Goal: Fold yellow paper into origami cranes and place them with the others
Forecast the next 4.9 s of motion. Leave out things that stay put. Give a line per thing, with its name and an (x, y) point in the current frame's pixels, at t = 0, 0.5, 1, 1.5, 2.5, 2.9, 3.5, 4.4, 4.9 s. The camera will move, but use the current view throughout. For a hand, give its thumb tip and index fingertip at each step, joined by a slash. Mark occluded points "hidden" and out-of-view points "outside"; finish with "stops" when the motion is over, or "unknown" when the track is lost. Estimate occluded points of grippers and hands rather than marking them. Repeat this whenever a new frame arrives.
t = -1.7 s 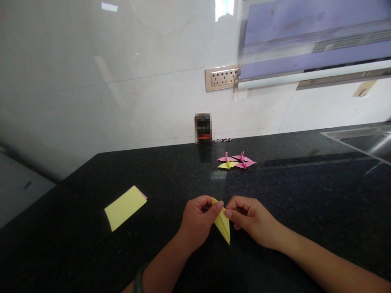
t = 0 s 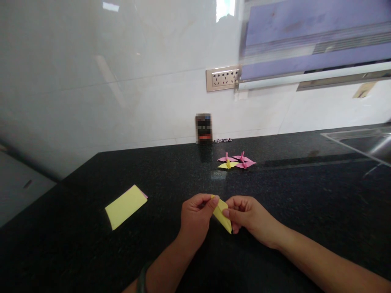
partly folded yellow origami paper: (222, 216) (218, 204) (220, 201) (221, 216) stops
left hand: (219, 199)/(219, 199) (217, 197)/(218, 200) (221, 201)/(222, 202) (223, 200)/(229, 207) (224, 200)/(230, 211) (223, 200)/(233, 212) (223, 200)/(232, 213) stops
right hand: (224, 210)/(224, 214) (224, 209)/(226, 216) (230, 199)/(229, 202) (229, 202)/(228, 209) (228, 203)/(226, 210) (229, 202)/(228, 211) (229, 203)/(227, 212) (229, 203)/(225, 209) (229, 203)/(225, 209)

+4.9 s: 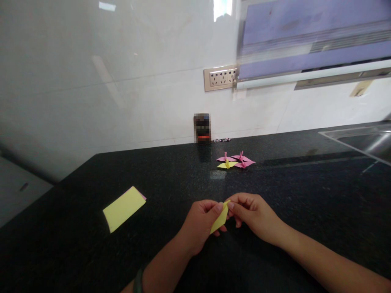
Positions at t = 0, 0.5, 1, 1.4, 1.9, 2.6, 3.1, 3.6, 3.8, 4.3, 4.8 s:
partly folded yellow origami paper: (221, 218) (223, 217) (225, 216) (224, 213) (223, 209) (225, 207) (222, 205) (223, 210) (225, 211) (224, 202) (222, 201)
left hand: (224, 203)/(230, 216) (225, 205)/(229, 216) (225, 206)/(228, 214) (223, 206)/(227, 214) (222, 201)/(225, 207) (225, 206)/(226, 213) (218, 199)/(229, 214) (232, 214)/(233, 224) (232, 213)/(233, 226) (225, 207)/(224, 203) (218, 201)/(223, 202)
right hand: (228, 204)/(224, 210) (226, 206)/(227, 213) (228, 205)/(228, 211) (233, 197)/(227, 204) (231, 199)/(233, 206) (229, 202)/(232, 208) (232, 205)/(221, 193) (235, 207)/(226, 207) (233, 210)/(230, 215) (228, 206)/(224, 202) (226, 208)/(227, 197)

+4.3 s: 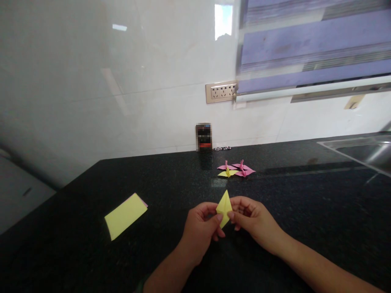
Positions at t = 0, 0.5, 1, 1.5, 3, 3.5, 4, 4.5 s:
left hand: (225, 214)/(224, 211) (219, 208)/(224, 210) (225, 213)/(229, 214) (220, 210)/(223, 209) (220, 207)/(227, 211) (221, 208)/(228, 209) (223, 213)/(230, 205) (222, 213)/(228, 205)
right hand: (228, 213)/(225, 209) (226, 215)/(227, 204) (231, 211)/(231, 211) (229, 212)/(222, 210) (230, 210)/(226, 216) (231, 206)/(230, 209) (229, 207)/(227, 214) (231, 204)/(228, 213)

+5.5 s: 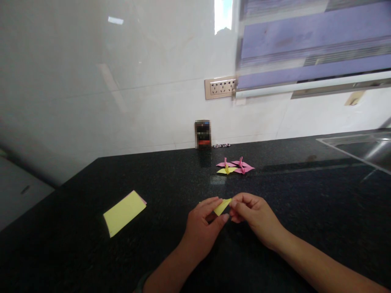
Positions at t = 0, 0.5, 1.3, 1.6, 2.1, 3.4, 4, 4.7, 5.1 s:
partly folded yellow origami paper: (222, 207) (221, 206) (219, 208) (218, 206) (219, 205) (219, 214) (220, 215) (226, 220) (223, 217)
left hand: (225, 217)/(224, 200) (223, 214)/(224, 200) (224, 210)/(223, 201) (223, 210)/(220, 198) (215, 201)/(221, 198) (222, 211)/(225, 204) (225, 216)/(228, 206) stops
right hand: (231, 202)/(231, 209) (231, 201)/(229, 207) (227, 209)/(227, 216) (228, 209)/(225, 215) (226, 212)/(226, 220) (227, 219)/(225, 213) (228, 215)/(224, 212) (231, 212)/(227, 217) (228, 214)/(224, 217)

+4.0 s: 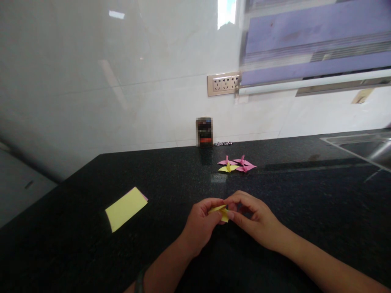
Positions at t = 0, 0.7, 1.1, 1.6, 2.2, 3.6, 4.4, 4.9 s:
partly folded yellow origami paper: (222, 212) (228, 218) (225, 214) (225, 215) (225, 212) (227, 218) (224, 214) (221, 212)
left hand: (227, 213)/(230, 204) (225, 213)/(222, 202) (228, 212)/(227, 205) (225, 213)/(227, 206) (230, 216)/(220, 196) (227, 211)/(231, 217) (221, 208)/(227, 206) (221, 207)/(223, 205)
right hand: (230, 212)/(226, 209) (233, 210)/(229, 215) (230, 211)/(226, 214) (229, 210)/(230, 221) (230, 208)/(227, 217) (231, 208)/(230, 212) (225, 211)/(227, 220) (224, 213)/(226, 221)

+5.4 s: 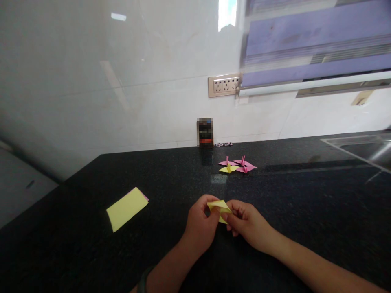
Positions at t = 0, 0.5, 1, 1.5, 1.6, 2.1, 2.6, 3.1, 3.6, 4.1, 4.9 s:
partly folded yellow origami paper: (221, 209) (221, 210) (216, 207) (216, 207) (216, 208) (217, 212) (221, 210) (228, 215) (227, 212) (227, 214) (228, 215)
left hand: (219, 207)/(220, 204) (219, 206)/(223, 209) (215, 201)/(217, 201) (212, 200)/(219, 202) (212, 200)/(220, 203) (215, 200)/(219, 207) (216, 203)/(221, 207) (226, 208)/(225, 202) (224, 206)/(224, 203) (227, 208)/(227, 206) (226, 209)/(227, 212)
right hand: (223, 215)/(223, 219) (224, 208)/(227, 218) (226, 215)/(219, 204) (231, 220)/(216, 209) (231, 221)/(216, 210) (230, 208)/(224, 209) (227, 211)/(225, 215) (233, 209)/(227, 210) (231, 203)/(229, 212) (232, 201)/(229, 208) (234, 200)/(231, 206)

